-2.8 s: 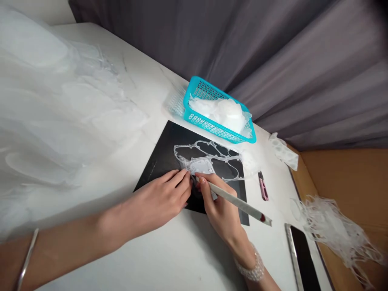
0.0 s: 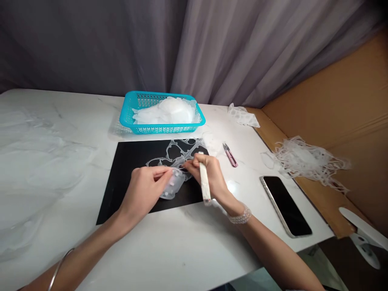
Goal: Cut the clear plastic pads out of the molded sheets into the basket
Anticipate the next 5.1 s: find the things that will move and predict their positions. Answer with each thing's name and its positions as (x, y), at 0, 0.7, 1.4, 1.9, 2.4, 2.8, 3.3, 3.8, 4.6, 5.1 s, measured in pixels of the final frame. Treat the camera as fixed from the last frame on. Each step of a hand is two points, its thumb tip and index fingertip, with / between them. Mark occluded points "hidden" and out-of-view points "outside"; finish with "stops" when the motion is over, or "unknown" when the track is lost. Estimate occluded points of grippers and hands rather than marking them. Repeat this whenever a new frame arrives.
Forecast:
white-wrapped craft knife: (204, 179) (217, 174) (219, 186) (220, 187) (213, 192) (212, 193) (196, 192) (225, 192) (225, 196) (255, 153)
clear plastic sheet frame with cutouts: (181, 154) (182, 153) (183, 153) (181, 154) (182, 154) (184, 153) (182, 155) (185, 153) (183, 153) (187, 159)
clear dotted plastic pad: (173, 184) (168, 186) (171, 184) (171, 183) (171, 186) (172, 187) (170, 189) (172, 186) (176, 179) (154, 187)
left hand: (173, 169)/(174, 176) (172, 170)/(175, 175) (183, 176)/(184, 179) (187, 176)/(185, 184) (187, 182)/(181, 189) (187, 181)/(180, 191) (181, 182)/(182, 187) (179, 177)/(180, 186) (179, 176)/(186, 174) (161, 174)/(163, 176)
right hand: (187, 162)/(203, 168) (182, 168)/(202, 167) (183, 168)/(204, 168) (186, 174)/(203, 170) (189, 175)/(206, 178) (188, 176)/(203, 175) (188, 179)/(197, 179) (189, 170)/(209, 172) (191, 169)/(214, 176) (242, 132)/(235, 144)

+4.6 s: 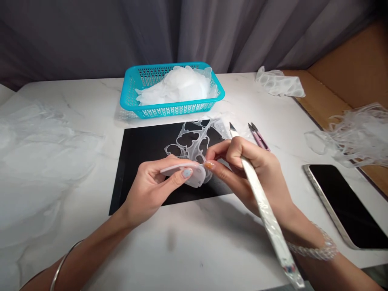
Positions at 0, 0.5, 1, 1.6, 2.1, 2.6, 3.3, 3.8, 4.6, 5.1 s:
white-wrapped craft knife: (264, 206) (317, 133) (295, 136) (278, 141) (276, 140) (290, 165) (301, 90) (248, 125) (226, 139) (216, 148)
clear plastic sheet frame with cutouts: (195, 138) (200, 146) (200, 146) (199, 144) (195, 140) (190, 182) (176, 156) (183, 161) (173, 174) (172, 175)
clear dotted plastic pad: (187, 173) (158, 182) (168, 214) stops
clear dotted plastic pad: hidden hidden (223, 147) (218, 147) (221, 148) (217, 149) (189, 123) (200, 140) (191, 136) (191, 136)
left hand: (190, 169)/(200, 166) (167, 167)/(171, 168) (166, 190)/(167, 169) (205, 177)/(206, 159) (217, 165)/(217, 163) (202, 142)/(198, 150) unknown
right hand: (207, 160)/(243, 171) (295, 97)/(275, 120) (270, 110)/(243, 117) (244, 131)/(234, 134) (243, 130)/(234, 135) (255, 154)/(240, 159) (232, 103)/(213, 115) (222, 127)/(216, 134) (194, 139)/(191, 142) (193, 142)/(191, 148)

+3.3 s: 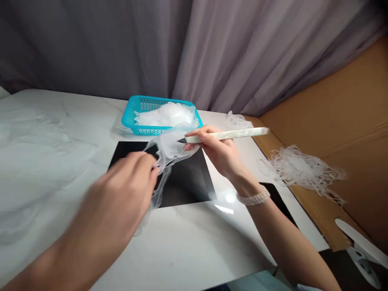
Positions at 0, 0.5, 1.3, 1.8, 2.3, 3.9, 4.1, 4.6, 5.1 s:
white-wrapped craft knife: (226, 135) (214, 150) (199, 158) (193, 164) (197, 173) (210, 196) (237, 162) (228, 168) (232, 170)
clear plastic sheet frame with cutouts: (164, 162) (166, 172) (156, 183) (155, 184) (156, 183) (152, 187) (153, 187) (156, 187) (159, 185)
clear dotted plastic pad: (174, 143) (181, 157) (175, 154) (175, 154) (175, 154) (175, 168) (177, 171) (178, 177) (178, 176)
right hand: (197, 136)/(189, 140) (198, 150)/(194, 155) (177, 156)/(175, 158) (176, 159)/(174, 163) (180, 164)/(176, 165) (184, 184)/(168, 171) (221, 147)/(201, 138) (220, 156)/(191, 156) (218, 158)/(191, 159)

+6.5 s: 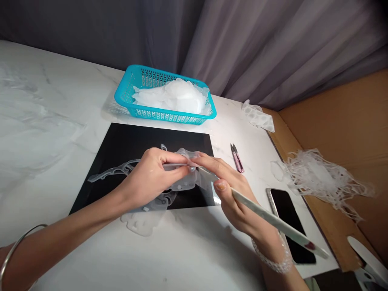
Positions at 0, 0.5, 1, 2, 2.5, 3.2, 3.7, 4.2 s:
white-wrapped craft knife: (261, 212) (246, 163) (236, 174) (241, 154) (236, 156) (242, 156) stops
clear plastic sheet frame with cutouts: (161, 196) (164, 194) (168, 197) (167, 196) (199, 151) (202, 151) (205, 153) (203, 197)
clear dotted plastic pad: (181, 175) (184, 173) (185, 179) (188, 181) (186, 171) (186, 170) (188, 170) (189, 178)
left hand: (193, 166)/(196, 174) (198, 164)/(199, 164) (201, 171)/(202, 168) (201, 175)/(200, 182) (202, 169)/(204, 166) (197, 164)/(194, 163) (205, 175)/(205, 160) (207, 188)/(213, 194)
right hand: (212, 182)/(189, 159) (222, 158)/(210, 157) (204, 169)/(200, 174) (208, 167)/(208, 174) (207, 165)/(205, 172) (210, 163)/(210, 174) (209, 172)/(209, 177) (211, 171)/(206, 175)

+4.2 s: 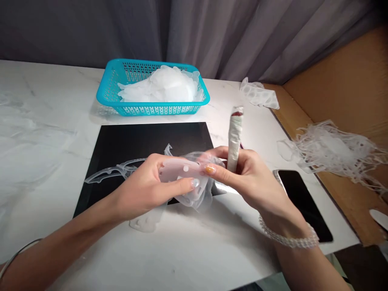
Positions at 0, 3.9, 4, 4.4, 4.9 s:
white-wrapped craft knife: (234, 141) outside outside hidden hidden
right hand: (202, 162)/(200, 166) outside/(11, 186) unknown

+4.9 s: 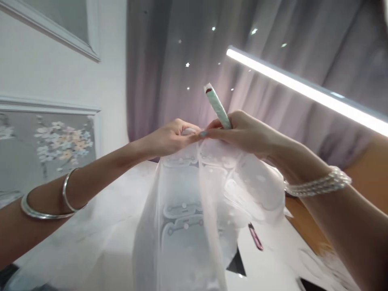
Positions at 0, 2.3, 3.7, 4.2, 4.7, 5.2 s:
white-wrapped craft knife: (218, 107) (255, 142) (273, 230) (229, 220) (224, 220) (221, 242)
full molded sheet of clear pads: (203, 206) (218, 188) (192, 240) (186, 252) (184, 249) (184, 249)
right hand: (201, 134)/(209, 142) (242, 151)/(247, 158) (267, 214)/(253, 231) (213, 214)/(211, 217) (210, 215)/(209, 220) (211, 227)/(207, 228)

